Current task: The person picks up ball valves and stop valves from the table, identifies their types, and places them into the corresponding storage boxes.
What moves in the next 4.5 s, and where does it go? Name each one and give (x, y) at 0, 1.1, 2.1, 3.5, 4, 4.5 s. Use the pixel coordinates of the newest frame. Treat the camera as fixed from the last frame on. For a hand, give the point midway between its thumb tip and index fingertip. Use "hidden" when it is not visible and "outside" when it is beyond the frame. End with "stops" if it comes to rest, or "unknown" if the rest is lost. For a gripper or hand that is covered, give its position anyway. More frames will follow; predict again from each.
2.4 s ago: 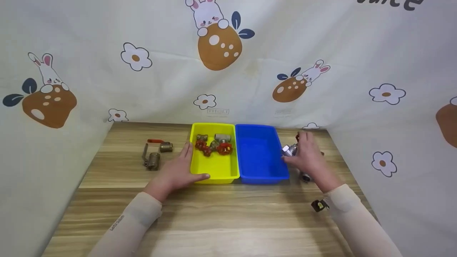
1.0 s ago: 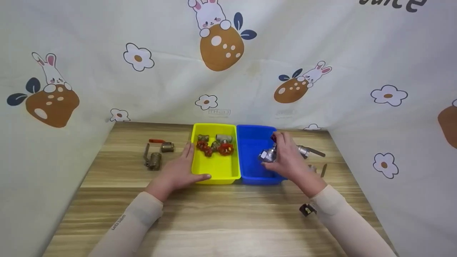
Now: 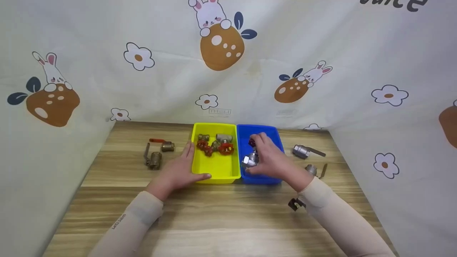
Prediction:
silver stop valve with red handwheel: (252, 157) (234, 158) (220, 160) (213, 166) stops
right hand: (244, 156) (226, 158) (212, 162) (203, 167) stops

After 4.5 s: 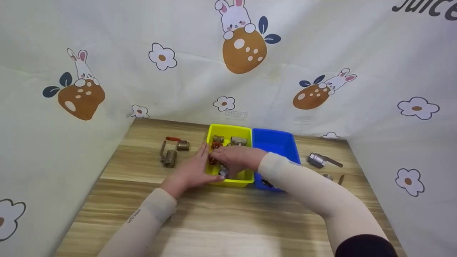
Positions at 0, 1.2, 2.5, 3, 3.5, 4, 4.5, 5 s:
right hand: (214, 170) (213, 168) (230, 157) (249, 153) (269, 149) (285, 150) (300, 152) (307, 152)

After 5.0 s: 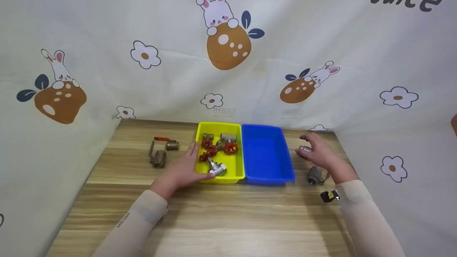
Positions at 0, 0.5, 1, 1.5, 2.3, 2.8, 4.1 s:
right hand: (296, 145) (300, 146) (302, 150) (301, 154) (300, 155) stops

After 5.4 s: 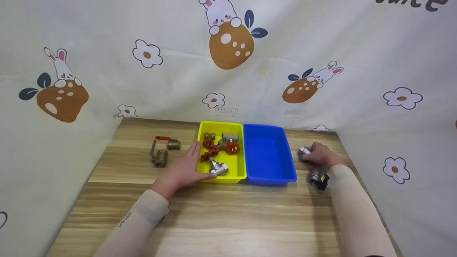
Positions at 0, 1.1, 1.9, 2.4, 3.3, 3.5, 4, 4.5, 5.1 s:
silver ball valve with lever handle: (307, 151) (305, 150) (305, 146) (303, 143) (296, 140) (294, 139) (289, 140) (285, 139) (281, 138)
right hand: (303, 158) (302, 156) (300, 152) (298, 149) (291, 143) (289, 143) (284, 142) (280, 142) (276, 141)

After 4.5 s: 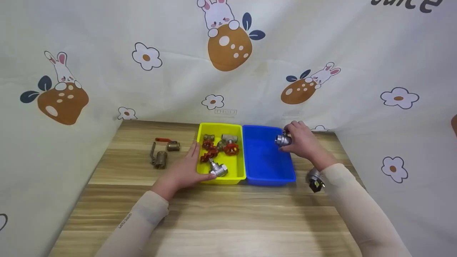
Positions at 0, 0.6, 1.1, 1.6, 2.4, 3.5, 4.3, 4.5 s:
silver ball valve with lever handle: (284, 140) (280, 139) (276, 139) (271, 138) (265, 136) (260, 134) (256, 134) (255, 134)
right hand: (279, 143) (275, 141) (271, 141) (266, 141) (261, 138) (255, 137) (252, 137) (251, 137)

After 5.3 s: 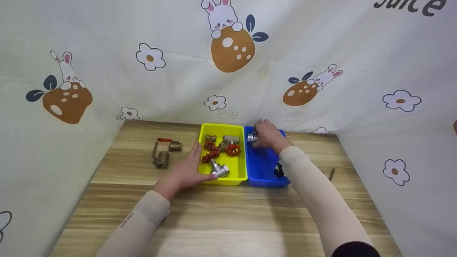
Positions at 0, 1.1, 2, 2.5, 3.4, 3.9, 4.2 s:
right hand: (250, 140) (250, 147) (249, 150) (249, 152) (250, 150) (253, 145) (260, 142)

